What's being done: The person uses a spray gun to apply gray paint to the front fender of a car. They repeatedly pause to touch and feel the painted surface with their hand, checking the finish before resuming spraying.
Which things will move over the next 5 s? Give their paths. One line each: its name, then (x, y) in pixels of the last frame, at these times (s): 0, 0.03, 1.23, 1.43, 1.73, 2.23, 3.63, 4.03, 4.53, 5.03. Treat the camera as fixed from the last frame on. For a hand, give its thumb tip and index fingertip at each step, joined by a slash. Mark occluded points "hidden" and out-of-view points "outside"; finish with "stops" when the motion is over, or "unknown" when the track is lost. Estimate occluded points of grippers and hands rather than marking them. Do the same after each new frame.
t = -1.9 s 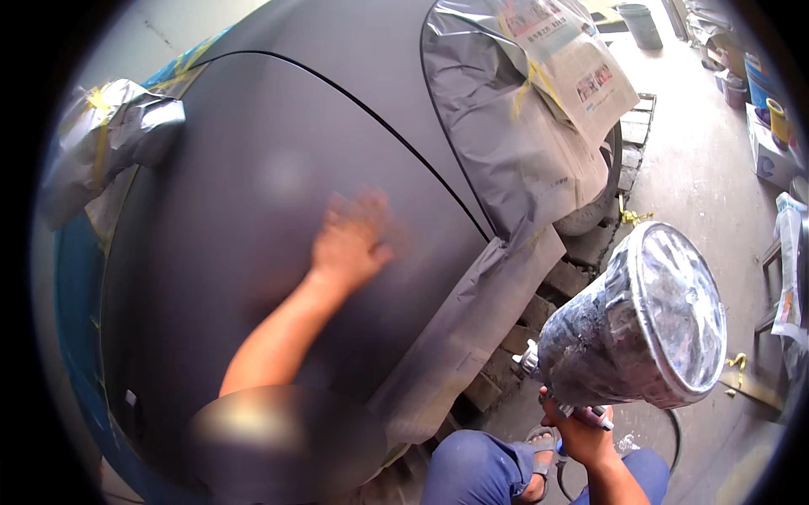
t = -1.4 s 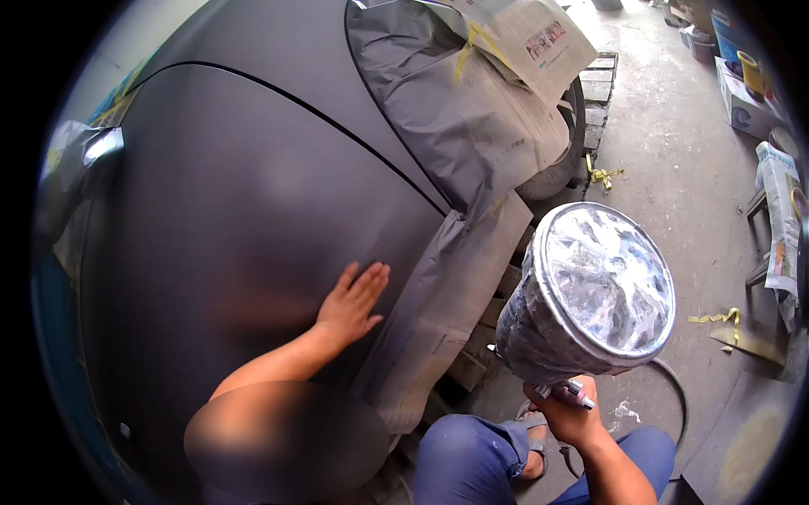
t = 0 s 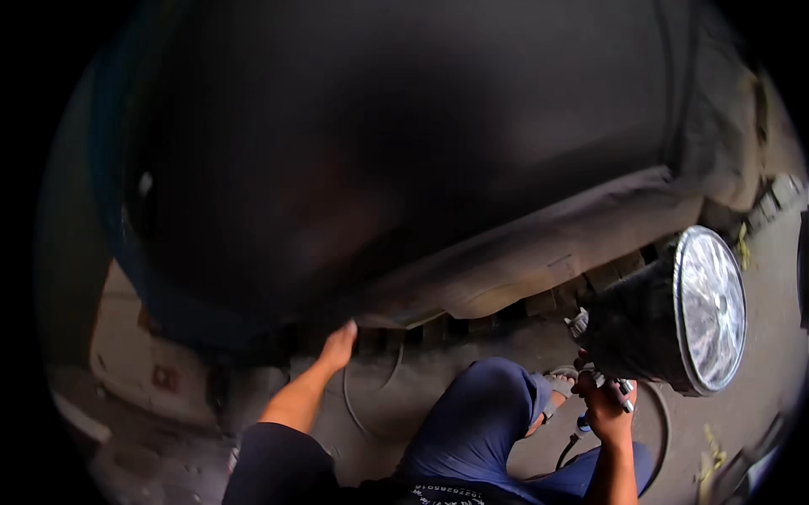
paint spray gun with cup: (638, 328) (635, 325) (736, 463) outside hidden hidden hidden hidden outside (723, 368)
gray air hose: (662, 410) (662, 410) (662, 410) (662, 410) (662, 410) (662, 410) outside (439, 495) (386, 483) (418, 477)
left hand: (350, 328)/(353, 328) (337, 324)/(341, 324) (575, 285)/(604, 314) (549, 287)/(563, 304) (459, 259)/(480, 299) (341, 160)/(368, 171) outside (330, 485)/(334, 478) (299, 474)/(296, 470) (358, 477)/(353, 469)
right hand: (580, 388)/(577, 376) (580, 389)/(576, 377) (654, 466)/(657, 447) (628, 491)/(620, 495) outside outside unknown

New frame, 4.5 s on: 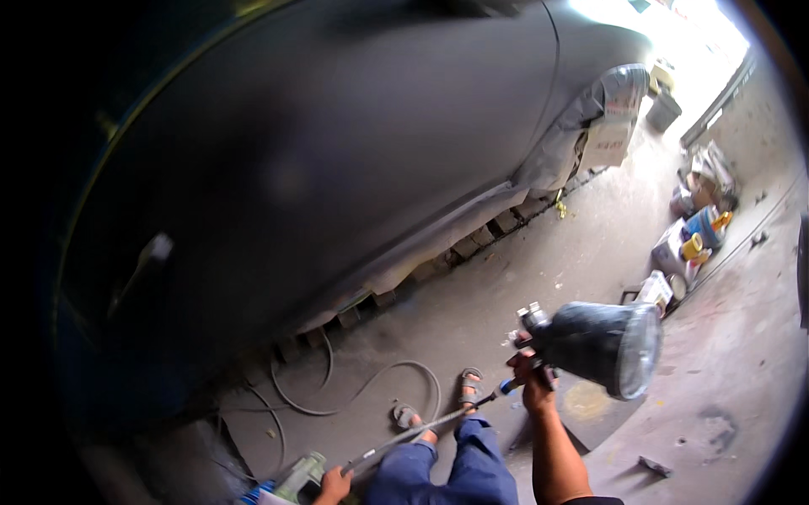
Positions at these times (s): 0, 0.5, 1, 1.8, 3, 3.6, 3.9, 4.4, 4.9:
paint spray gun with cup: (575, 343) (569, 284) (562, 287) (403, 407) (466, 380) (484, 375) (442, 360) (504, 342) (357, 460)
gray air hose: (398, 438) (406, 428) (404, 423) (360, 482) (399, 470) (384, 473) (388, 475) (387, 463) (364, 492)
left hand: (353, 471)/(344, 472) (395, 438)/(385, 436) (403, 422)/(397, 419) (357, 463)/(351, 458) (353, 501)/(348, 498) outside/(338, 504) (350, 504)/(345, 502) (347, 500)/(341, 497) outside
right hand: (524, 360)/(525, 343) (535, 311)/(532, 311) (530, 311)/(529, 310) (409, 401)/(405, 387) (423, 404)/(425, 394) (431, 389)/(435, 381) (415, 391)/(414, 386) (458, 367)/(459, 358) (368, 453)/(364, 445)

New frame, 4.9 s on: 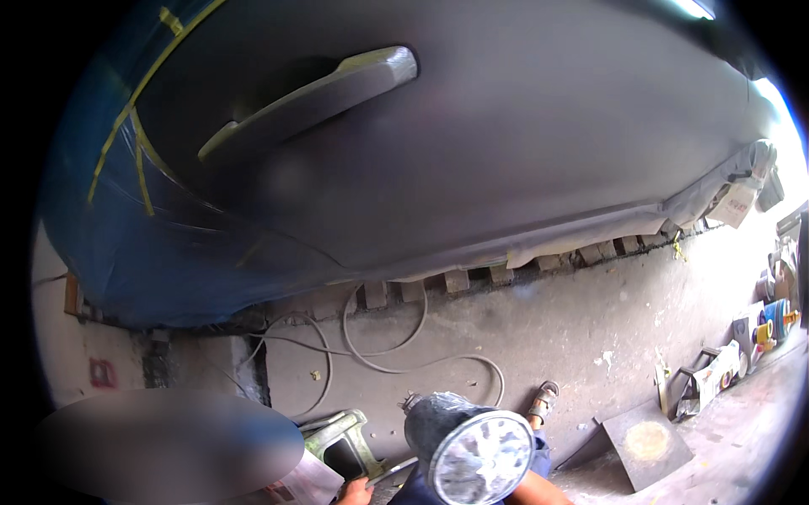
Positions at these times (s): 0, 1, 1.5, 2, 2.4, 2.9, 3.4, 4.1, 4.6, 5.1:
paint spray gun with cup: (455, 442) (691, 417) (562, 406) (661, 425) (777, 378) (743, 354) hidden hidden (778, 318) hidden
gray air hose: (394, 468) (418, 437) (403, 432) (423, 431) (440, 416) (436, 425) (448, 427) (503, 403) (510, 392) (506, 385)
left hand: (376, 485)/(368, 482) (377, 475)/(370, 474) (365, 471)/(359, 471) (372, 457)/(365, 450) (390, 445)/(381, 439) (395, 449)/(387, 443) (403, 442)/(395, 435) (442, 445)/(428, 440) (462, 445)/(445, 441) (446, 428)/(434, 426)
right hand: (473, 437)/(470, 426) (620, 411)/(615, 397) (462, 435)/(464, 420) (555, 446)/(555, 430) (721, 395)/(707, 384) (604, 464)/(594, 431) (747, 407)/(728, 397) (781, 323)/(770, 318) (725, 367)/(723, 348) (773, 353)/(764, 344)

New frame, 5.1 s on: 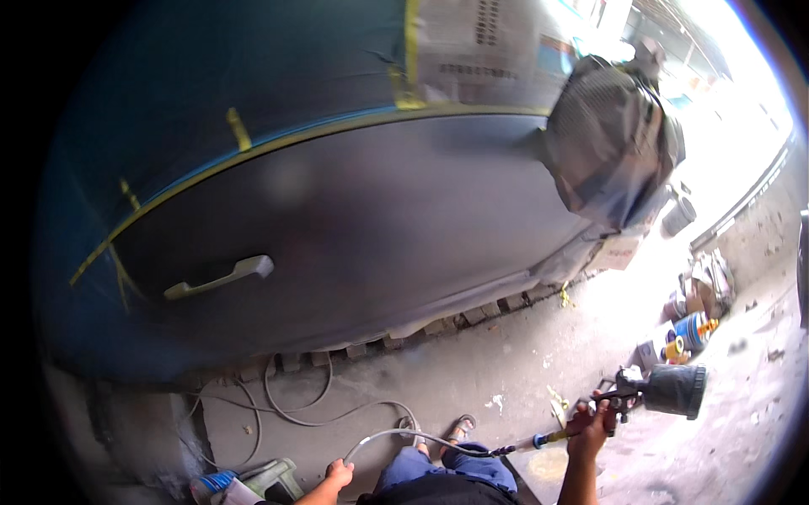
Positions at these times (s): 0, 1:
paint spray gun with cup: (648, 394) (573, 403)
gray air hose: (394, 431) (439, 438)
left hand: (351, 464)/(343, 464) (423, 477)/(409, 477)
right hand: (606, 400)/(598, 393) (549, 393)/(548, 390)

